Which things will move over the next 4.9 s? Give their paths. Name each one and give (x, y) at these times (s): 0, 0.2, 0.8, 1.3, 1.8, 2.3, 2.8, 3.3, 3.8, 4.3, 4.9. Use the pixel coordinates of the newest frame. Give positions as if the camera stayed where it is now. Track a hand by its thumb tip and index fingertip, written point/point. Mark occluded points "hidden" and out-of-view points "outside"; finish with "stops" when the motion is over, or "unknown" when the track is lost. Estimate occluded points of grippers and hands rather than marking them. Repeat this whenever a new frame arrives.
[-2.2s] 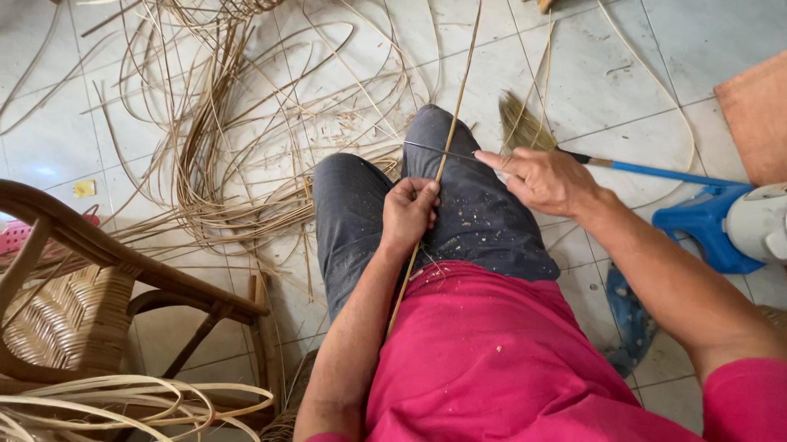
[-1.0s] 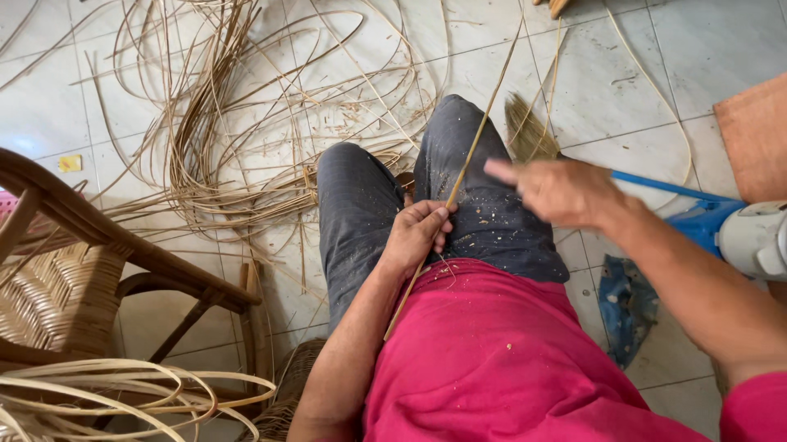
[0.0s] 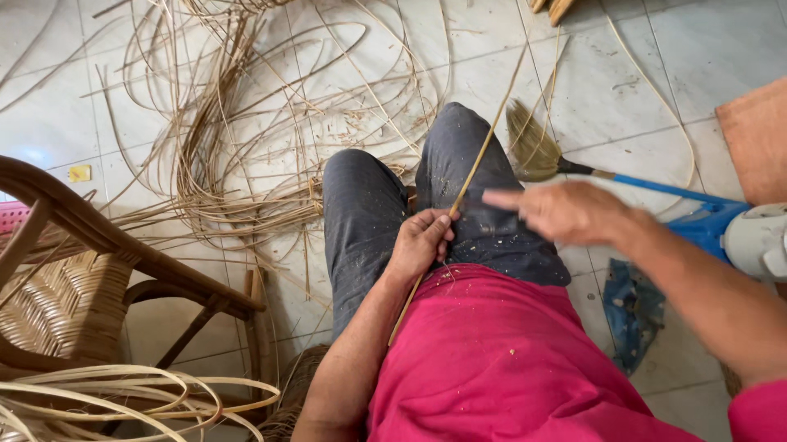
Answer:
black-handled knife: (492, 203) (494, 193) (488, 189) (513, 142) (487, 208) (518, 167) (523, 151) (460, 183) (438, 197) (437, 192) (447, 269)
long thin rattan strip: (483, 147) (483, 148) (484, 144) (477, 147) (480, 149) (482, 149) (481, 151) (448, 219) (434, 221) (426, 207) (428, 204)
left hand: (447, 218)/(456, 215) (446, 215)/(456, 213) (447, 206)/(456, 203) (443, 221)/(449, 218) (441, 222)/(450, 222) (436, 227)/(448, 229) (430, 242)/(441, 246) (392, 319)/(404, 310) (421, 276)/(427, 264) (406, 281)/(414, 270) (407, 298)/(416, 289)
right hand: (523, 205)/(483, 192) (528, 198)/(499, 193) (520, 198)/(486, 187) (541, 164)/(518, 133) (522, 219)/(483, 201) (545, 179)/(512, 152) (557, 166)/(523, 139) (448, 205)/(448, 215) (430, 224)/(432, 230) (435, 213)/(415, 203) (438, 276)/(407, 258)

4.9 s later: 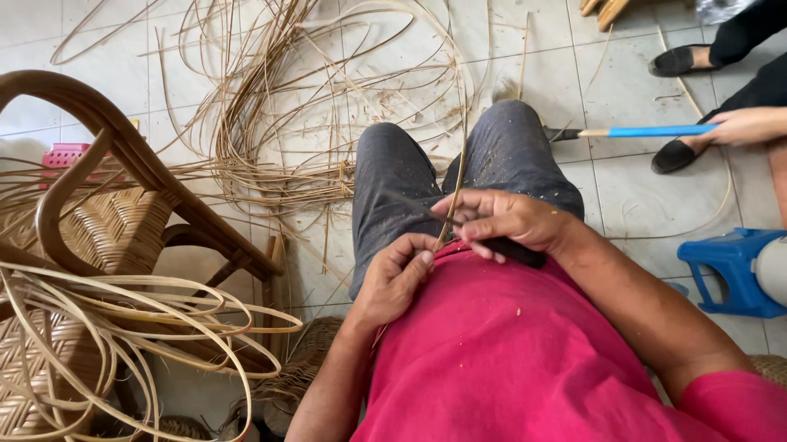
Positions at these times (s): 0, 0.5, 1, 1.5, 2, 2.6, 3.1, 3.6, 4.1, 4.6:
black-handled knife: (473, 230) (482, 223) (502, 234) (542, 243) (579, 178) (538, 186) (558, 144) (532, 143) (513, 184) (555, 136)
long thin rattan strip: (462, 166) (470, 159) (519, 165) (558, 163) (547, 121) (536, 116) (530, 117) (525, 118) (524, 113) (526, 110)
left hand: (430, 255)/(439, 249) (427, 244)/(440, 239) (438, 250)/(450, 247) (466, 228)/(476, 228) (492, 171)/(491, 166) (485, 181)/(478, 166) (483, 180)/(475, 163) (473, 192)/(479, 194) (473, 186)/(480, 188) (467, 186)/(476, 188)
right hand: (464, 233)/(435, 216) (473, 223)/(445, 188) (515, 244)/(488, 222) (553, 267)/(528, 239) (602, 193)/(586, 176) (564, 197)/(543, 184) (581, 151)/(561, 139) (563, 157)/(539, 139) (546, 190)/(515, 177) (582, 148)/(557, 130)

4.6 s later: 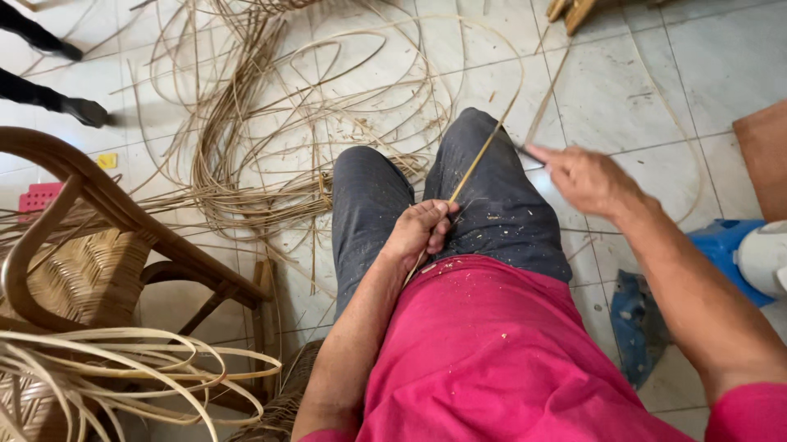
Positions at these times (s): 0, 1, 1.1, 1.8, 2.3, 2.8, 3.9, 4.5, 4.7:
black-handled knife: (526, 153) (517, 173) (481, 213) (496, 203) (517, 161) (479, 175) (482, 262) (509, 204) (513, 209)
long thin rattan strip: (497, 128) (498, 139) (498, 137) (498, 142) (495, 143) (459, 217) (480, 167) (516, 161) (518, 163)
left hand: (445, 206)/(455, 207) (444, 227)/(450, 228) (443, 229)/(450, 231) (434, 242)/(442, 239) (425, 259)/(435, 256) (398, 304)/(408, 299) (440, 275)/(450, 272) (433, 273)/(446, 272) (430, 266)/(444, 254)
right hand: (553, 164)/(528, 147) (535, 184)/(506, 167) (513, 221)/(482, 208) (525, 196)/(503, 192) (546, 174)/(519, 156) (462, 200)/(461, 206) (478, 265)/(450, 228) (514, 220)/(488, 185) (521, 221)/(490, 184)

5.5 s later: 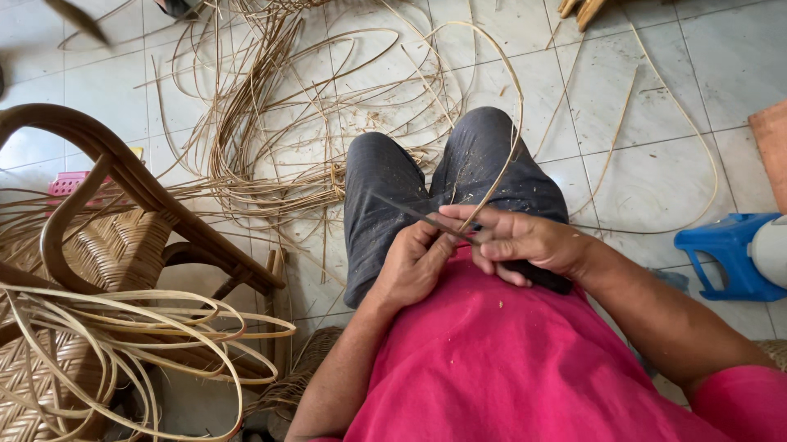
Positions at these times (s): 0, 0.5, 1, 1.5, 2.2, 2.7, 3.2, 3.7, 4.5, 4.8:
black-handled knife: (467, 238) (519, 194) (488, 235) (525, 194) (534, 187) (500, 228) (543, 136) (468, 238) (555, 129) (560, 119)
long thin rattan strip: (514, 145) (528, 138) (515, 149) (531, 131) (511, 154) (516, 154) (533, 135) (541, 138) (541, 122) (548, 132)
left hand: (461, 231)/(472, 229) (462, 237)/(468, 228) (460, 233)/(467, 227) (454, 231)/(467, 228) (455, 235)/(467, 235) (459, 236)/(467, 225) (446, 237)/(460, 234) (447, 231)/(459, 230) (434, 237)/(447, 237) (436, 246)/(449, 247)
right hand: (484, 248)/(445, 215) (511, 190)/(484, 153) (491, 240)/(459, 213) (514, 184)/(482, 145) (525, 180)/(496, 136) (496, 224)/(466, 197) (550, 148)/(521, 121) (476, 247)/(440, 217) (560, 143)/(529, 110) (574, 151)/(532, 118)

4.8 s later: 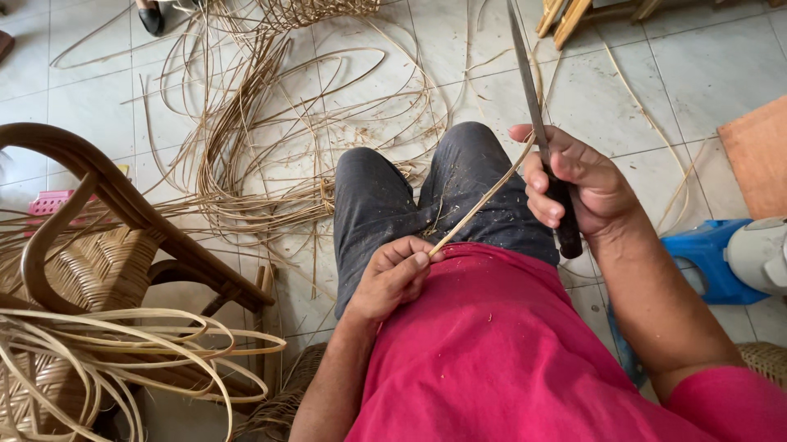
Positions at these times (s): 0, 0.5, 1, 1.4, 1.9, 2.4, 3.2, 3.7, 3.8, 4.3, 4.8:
black-handled knife: (540, 133) (522, 148) (527, 143) (507, 182) (527, 127) (529, 133) (588, 120) (553, 151) (542, 154) (522, 163) (495, 163)
long thin rattan strip: (529, 145) (511, 163) (513, 150) (489, 155) (495, 139) (515, 142) (531, 154) (513, 169) (508, 165) (492, 172) (471, 176)
left hand: (425, 257)/(438, 258) (430, 260)/(442, 259) (420, 263)/(432, 265) (400, 279)/(410, 280) (401, 285)/(410, 284) (458, 215)/(464, 206) (382, 298)/(388, 304) (417, 276)/(421, 264) (436, 263)/(440, 254) (452, 241)/(460, 241) (444, 189)/(445, 198)
right hand: (554, 162)/(514, 131) (539, 178)/(488, 152) (537, 164)/(496, 138) (484, 215)/(469, 156) (482, 158)/(482, 140) (481, 174)/(490, 161) (576, 104)/(571, 100) (520, 159)/(515, 148) (503, 176)/(500, 163) (487, 191)/(480, 183) (456, 210)/(457, 194)

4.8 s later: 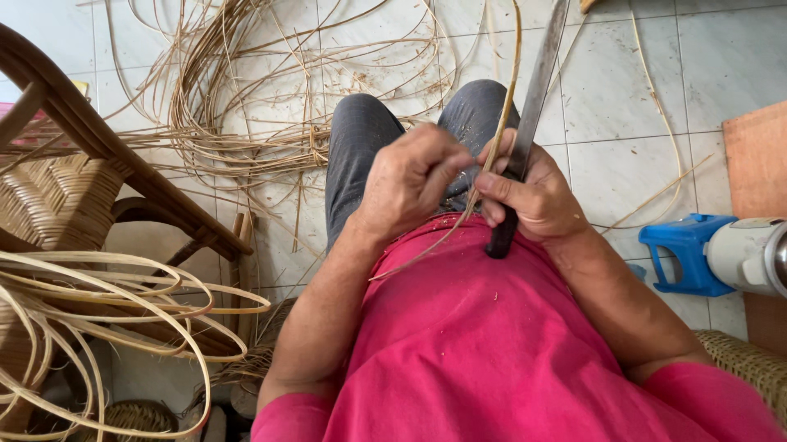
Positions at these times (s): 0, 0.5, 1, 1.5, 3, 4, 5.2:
black-handled knife: (528, 129) (565, 157) (560, 129) (531, 134) (575, 121) (499, 239) (534, 158)
long thin rattan strip: (497, 141) (509, 146) (528, 129) (492, 126) (521, 141) (514, 128) (505, 130)
left hand: (471, 153)/(469, 164) outside (498, 201)/(495, 184) (487, 194)/(483, 187) (420, 240)/(427, 239) (451, 212)/(458, 215) (459, 216)/(467, 220)
right hand: (474, 178)/(477, 160) (496, 217)/(500, 200) (506, 158)/(501, 154) (485, 178)/(484, 173) (534, 137)/(517, 132) (488, 228)/(446, 189) (545, 159)/(508, 120)

